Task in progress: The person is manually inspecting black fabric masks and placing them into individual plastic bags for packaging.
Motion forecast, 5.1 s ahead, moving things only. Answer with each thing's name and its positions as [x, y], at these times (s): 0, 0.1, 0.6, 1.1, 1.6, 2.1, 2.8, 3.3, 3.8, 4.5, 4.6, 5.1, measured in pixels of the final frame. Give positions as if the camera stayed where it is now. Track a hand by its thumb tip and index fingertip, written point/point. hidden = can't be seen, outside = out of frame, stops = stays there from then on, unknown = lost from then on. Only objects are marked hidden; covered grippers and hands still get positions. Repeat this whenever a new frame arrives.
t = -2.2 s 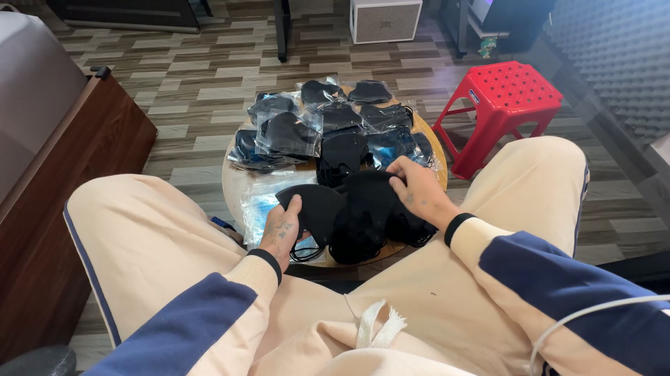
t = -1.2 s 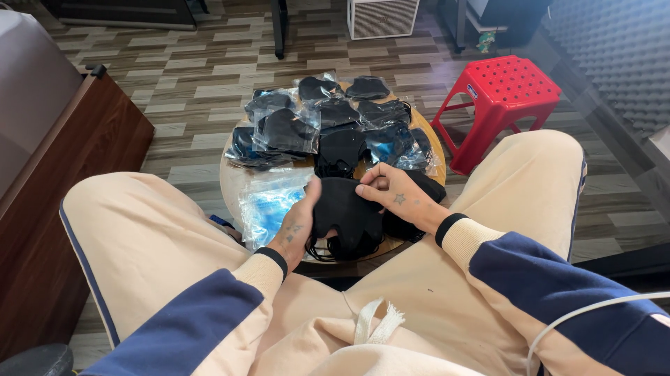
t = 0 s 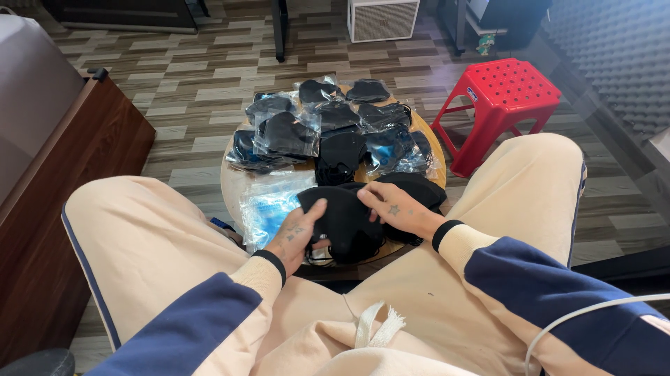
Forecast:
stack of black fabric masks: [333, 214] [318, 214] [313, 214] [313, 215] [313, 215] [311, 210] [335, 214] [343, 215] [344, 213] [310, 209] stops
black fabric mask: hidden hidden hidden [361, 216] [362, 208] [362, 206] [343, 213] hidden hidden hidden hidden hidden
left hand: [324, 196]/[320, 206] [309, 195]/[298, 206] [309, 195]/[296, 204] [311, 195]/[299, 203] [310, 194]/[296, 204] [307, 192]/[296, 201] [320, 186]/[324, 197] [310, 183]/[327, 180] [310, 184]/[323, 182] [304, 189]/[293, 199] [309, 186]/[296, 195] [310, 189]/[298, 197]
right hand: [360, 191]/[358, 202] [364, 195]/[363, 202] [371, 218]/[369, 212] [380, 212]/[381, 191] [384, 192]/[386, 179] [379, 182]/[372, 182] [359, 194]/[361, 195] [359, 188]/[357, 201] [355, 190]/[351, 207] [367, 208]/[369, 197] [368, 211]/[373, 204] [371, 212]/[374, 207]

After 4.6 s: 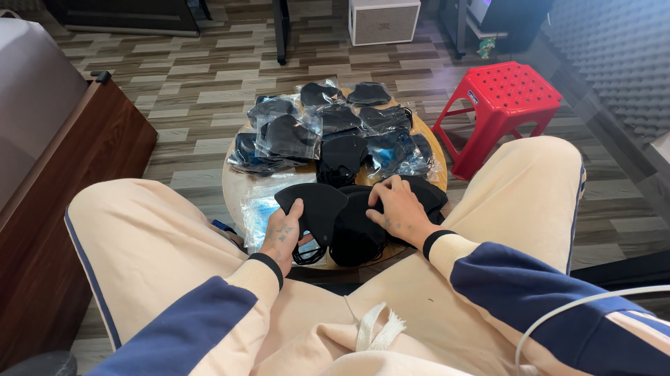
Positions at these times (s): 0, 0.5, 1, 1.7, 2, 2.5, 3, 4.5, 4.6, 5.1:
stack of black fabric masks: [314, 211] [316, 212] [315, 213] [320, 215] [335, 216] [341, 216] [343, 215] [315, 215] [315, 215] [310, 212]
black fabric mask: hidden [360, 218] [362, 216] [341, 222] [344, 218] hidden hidden hidden hidden hidden
black fabric mask: hidden hidden hidden hidden hidden hidden hidden [361, 219] [361, 217] [367, 199]
left hand: [311, 189]/[299, 197] [313, 192]/[300, 200] [311, 192]/[300, 200] [320, 202]/[317, 201] [328, 201]/[327, 199] [324, 187]/[325, 197] [306, 183]/[323, 178] [308, 197]/[296, 204] [312, 194]/[300, 201] [301, 193]/[292, 201]
right hand: [370, 214]/[375, 207] [373, 215]/[376, 210] [380, 199]/[377, 189] [358, 203]/[355, 197] [356, 197]/[358, 196] [356, 191]/[354, 202] [358, 188]/[352, 206] [381, 202]/[380, 189] [383, 198]/[381, 187] [392, 170]/[388, 168]

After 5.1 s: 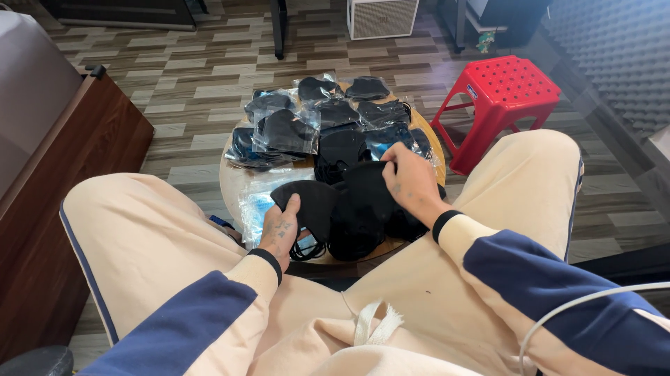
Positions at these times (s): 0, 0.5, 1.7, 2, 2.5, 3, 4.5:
stack of black fabric masks: [308, 208] [323, 212] [339, 209] [338, 208] [313, 209] [316, 205] [325, 209]
black fabric mask: [365, 194] [336, 211] hidden hidden hidden hidden hidden
black fabric mask: hidden hidden hidden hidden [359, 217] [359, 217] [341, 211]
left hand: [299, 189]/[289, 197] [326, 194]/[316, 195] [302, 177]/[320, 171] [305, 176]/[326, 172] [304, 190]/[290, 199] [305, 188]/[297, 192] [320, 188]/[313, 190]
right hand: [390, 165]/[386, 163] [348, 190]/[350, 184] [354, 182]/[349, 199] [355, 178]/[350, 195] [368, 208]/[370, 202] [379, 210]/[384, 190] [355, 190]/[357, 189]

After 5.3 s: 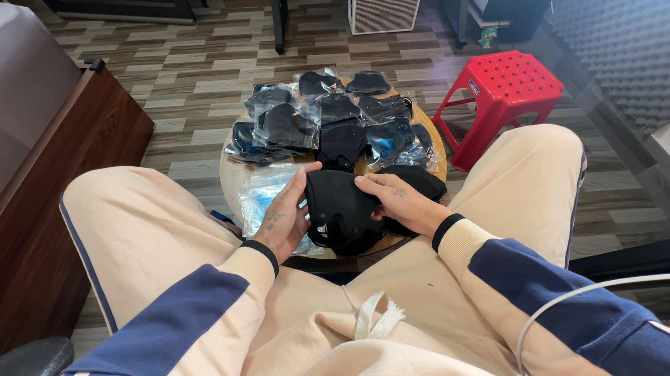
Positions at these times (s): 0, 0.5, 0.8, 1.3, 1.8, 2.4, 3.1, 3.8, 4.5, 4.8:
stack of black fabric masks: [338, 204] [338, 206] [336, 207] [317, 204] [317, 204] [309, 200] [335, 205] [337, 204] [314, 203] [316, 204]
black fabric mask: hidden hidden hidden [359, 214] [361, 211] [342, 203] [341, 204] hidden hidden hidden
left hand: [300, 171]/[319, 164] [303, 172]/[325, 172] [328, 189]/[332, 193] [306, 188]/[291, 192] [308, 188]/[293, 192] [312, 178]/[299, 185] [309, 168]/[328, 182] [298, 172]/[320, 165] [301, 184]/[289, 189] [305, 182]/[289, 189]
right hand: [356, 179]/[350, 193] [353, 178]/[349, 195] [354, 179]/[350, 192] [369, 217]/[367, 209] [379, 192]/[373, 180] [361, 181]/[354, 176] [349, 177]/[352, 174] [351, 173]/[347, 196] [371, 204]/[376, 192] [376, 208]/[382, 187]

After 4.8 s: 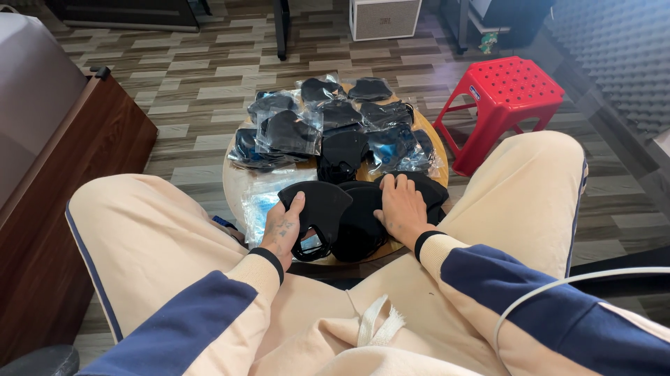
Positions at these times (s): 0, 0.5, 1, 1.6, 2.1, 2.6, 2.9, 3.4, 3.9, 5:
stack of black fabric masks: [318, 209] [319, 210] [307, 204] [324, 212] [333, 210] [340, 209] [341, 209] [330, 207] [314, 203] [316, 205]
black fabric mask: [361, 217] [363, 215] [369, 201] [338, 212] hidden hidden hidden hidden hidden hidden
left hand: [308, 187]/[292, 194] [306, 188]/[297, 194] [290, 186]/[278, 194] [315, 188]/[307, 189] [315, 180]/[311, 187] [301, 176]/[320, 170] [304, 176]/[322, 173] [314, 190]/[311, 195] [304, 187]/[290, 193] [312, 185]/[296, 190]
right hand: [379, 213]/[385, 191] [388, 199]/[392, 190] [398, 172]/[394, 170] [361, 193]/[364, 189] [359, 190]/[359, 196] [355, 180]/[351, 196] [354, 181]/[348, 197] [358, 175]/[357, 189] [370, 219]/[369, 216] [384, 190]/[385, 182]

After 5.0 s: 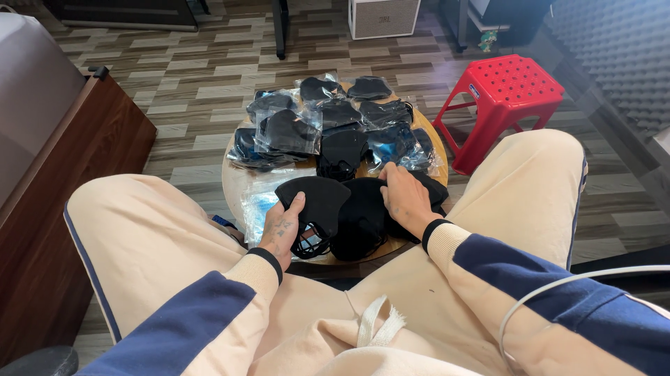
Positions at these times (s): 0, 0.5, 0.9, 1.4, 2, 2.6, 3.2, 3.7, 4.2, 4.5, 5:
stack of black fabric masks: [315, 206] [305, 201] [319, 206] [335, 205] [336, 206] [335, 208] [312, 205] [313, 206] [313, 205] [304, 201] [320, 212]
black fabric mask: [363, 211] [380, 198] [337, 203] [340, 204] hidden hidden hidden hidden hidden hidden hidden
black fabric mask: hidden hidden hidden hidden hidden hidden [357, 214] [357, 214] [360, 214] [362, 210] [336, 211]
left hand: [311, 186]/[295, 191] [294, 183]/[277, 189] [314, 187]/[309, 185] [306, 170]/[321, 183] [295, 176]/[313, 168] [325, 186]/[329, 186] [301, 187]/[284, 196] [306, 186]/[283, 197] [307, 186]/[285, 196] [292, 186]/[278, 195] [313, 192]/[299, 195]
right hand: [383, 189]/[384, 182] [395, 164]/[392, 167] [356, 179]/[356, 176] [354, 183]/[360, 180] [351, 177]/[345, 192] [347, 175]/[344, 189] [366, 211]/[367, 209] [374, 210]/[374, 203] [378, 191]/[376, 185] [388, 184]/[384, 181] [356, 195]/[356, 191]

